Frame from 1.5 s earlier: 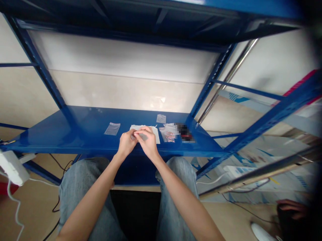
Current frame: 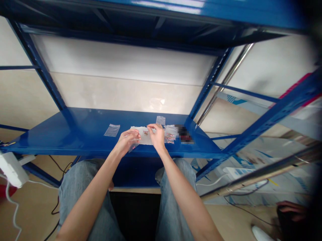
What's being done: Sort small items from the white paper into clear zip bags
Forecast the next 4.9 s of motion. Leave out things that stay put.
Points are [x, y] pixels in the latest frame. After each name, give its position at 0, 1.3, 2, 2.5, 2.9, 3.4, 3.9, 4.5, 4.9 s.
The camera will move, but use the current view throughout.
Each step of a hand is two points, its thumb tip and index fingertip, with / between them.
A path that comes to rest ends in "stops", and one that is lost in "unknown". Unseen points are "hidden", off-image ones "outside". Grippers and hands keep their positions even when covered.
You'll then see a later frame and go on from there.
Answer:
small clear zip bag: [134, 143] [138, 150] [146, 136] [143, 145] [144, 145] [144, 146] [143, 146] [143, 148] [141, 147]
left hand: [139, 133]/[139, 132] [148, 146]/[150, 139] [141, 133]/[144, 137] [139, 135]/[140, 140] [139, 136]/[140, 140] [144, 139]/[143, 144] [141, 136]/[142, 141] [144, 139]/[143, 143] [141, 138]/[141, 141]
right hand: [149, 127]/[147, 127] [144, 136]/[143, 140] [153, 132]/[154, 127] [147, 136]/[146, 140] [147, 137]/[146, 140] [146, 136]/[146, 141] [146, 136]/[145, 142] [144, 138]/[144, 142] [144, 138]/[144, 143]

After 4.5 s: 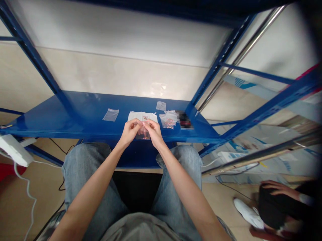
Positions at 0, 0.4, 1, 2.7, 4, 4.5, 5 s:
small clear zip bag: [143, 131] [140, 130] [143, 130] [162, 101] [161, 106] stops
small clear zip bag: [111, 115] [111, 115] [111, 115] [111, 115] [118, 114] [135, 115] [139, 119]
left hand: [144, 123]/[143, 127] [141, 122]/[141, 125] [141, 121]/[142, 127] [127, 111]/[130, 120] [118, 117]/[121, 117] [133, 113]/[135, 114] [140, 120]/[142, 118]
right hand: [144, 122]/[144, 126] [144, 122]/[144, 127] [145, 123]/[150, 126] [164, 92]/[166, 94] [150, 114]/[145, 113] [139, 115]/[137, 112] [142, 117]/[141, 118]

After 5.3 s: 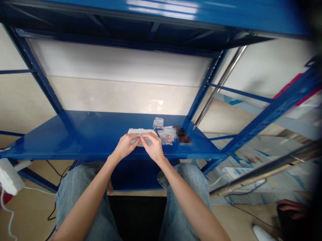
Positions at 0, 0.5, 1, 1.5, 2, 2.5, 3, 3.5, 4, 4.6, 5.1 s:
small clear zip bag: [139, 139] [140, 140] [139, 141] hidden hidden hidden [132, 140] [131, 141] [132, 141] [134, 141] [132, 139]
left hand: [140, 139]/[142, 137] [140, 139]/[143, 134] [139, 138]/[145, 132] [135, 142]/[142, 140] [135, 142]/[139, 141] [140, 146]/[143, 145] [132, 139]/[134, 137] [134, 139]/[135, 138] [135, 139]/[137, 138] [137, 140]/[137, 140] [135, 139]/[136, 138]
right hand: [143, 138]/[140, 138] [145, 140]/[138, 136] [143, 144]/[135, 137] [139, 148]/[130, 145] [138, 149]/[130, 148] [137, 152]/[134, 153] [149, 136]/[144, 133] [146, 132]/[145, 132] [146, 132]/[145, 134] [136, 137]/[136, 139] [147, 133]/[145, 132]

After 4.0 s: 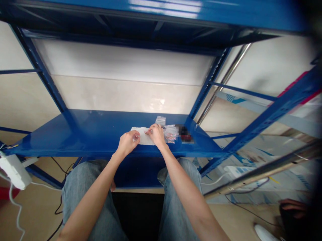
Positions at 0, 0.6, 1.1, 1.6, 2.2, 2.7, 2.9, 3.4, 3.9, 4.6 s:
small clear zip bag: [135, 139] [137, 139] [135, 137] [135, 138] [136, 139] [135, 139] [136, 139] [133, 144] [135, 146] [134, 147]
left hand: [138, 137]/[139, 136] [139, 138]/[140, 138] [137, 137]/[139, 136] [137, 138]/[138, 138] [137, 139]/[139, 139] [137, 139]/[138, 138] [139, 138]/[139, 138] [139, 133]/[138, 132] [145, 138]/[144, 139] [144, 137]/[142, 137]
right hand: [148, 131]/[148, 132] [138, 135]/[139, 137] [149, 131]/[147, 131] [147, 132]/[147, 132] [146, 132]/[146, 132] [148, 131]/[147, 132] [145, 130]/[145, 131] [149, 129]/[148, 131] [141, 131]/[140, 132] [145, 128]/[145, 129]

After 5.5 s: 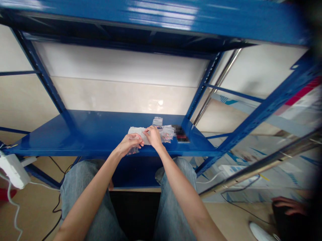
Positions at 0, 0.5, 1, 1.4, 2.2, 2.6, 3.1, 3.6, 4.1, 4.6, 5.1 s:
small clear zip bag: [133, 148] [133, 149] [138, 151] [139, 152] [142, 140] [142, 142] [143, 143] [144, 144] [142, 143] [141, 143] [165, 129]
bunch of tiny reddish items: [145, 133] [144, 139] [142, 148] [140, 156] [142, 147] [143, 148] [144, 149] [144, 150] [140, 148] [141, 149] [166, 135]
left hand: [143, 140]/[142, 141] [146, 142]/[145, 143] [149, 144]/[149, 137] [148, 144]/[148, 133] [139, 133]/[141, 136] [139, 133]/[140, 136] [141, 134]/[142, 139] [141, 134]/[143, 137] [140, 134]/[141, 140] [140, 134]/[141, 140] [144, 141]/[146, 143]
right hand: [144, 132]/[144, 133] [140, 136]/[139, 137] [143, 136]/[142, 138] [143, 137]/[143, 141] [150, 130]/[149, 131] [145, 134]/[146, 139] [144, 134]/[146, 140] [144, 134]/[146, 140] [143, 135]/[144, 142] [145, 134]/[146, 141] [170, 119]/[172, 119]

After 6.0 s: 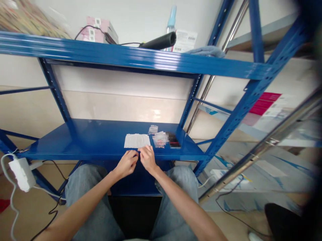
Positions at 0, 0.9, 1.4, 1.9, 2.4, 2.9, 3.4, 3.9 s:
small clear zip bag: [160, 139] [160, 139] [160, 139] [160, 139] [160, 138] [159, 138] [157, 133] [137, 129]
left hand: [134, 161]/[137, 164] [120, 183]/[122, 187] [124, 191]/[127, 192] unknown
right hand: [143, 151]/[138, 152] [148, 193]/[141, 194] [150, 189]/[144, 189] [160, 183]/[148, 179] [163, 143]/[160, 137] [160, 143]/[159, 140] [158, 142]/[155, 132] [144, 138]/[138, 132]

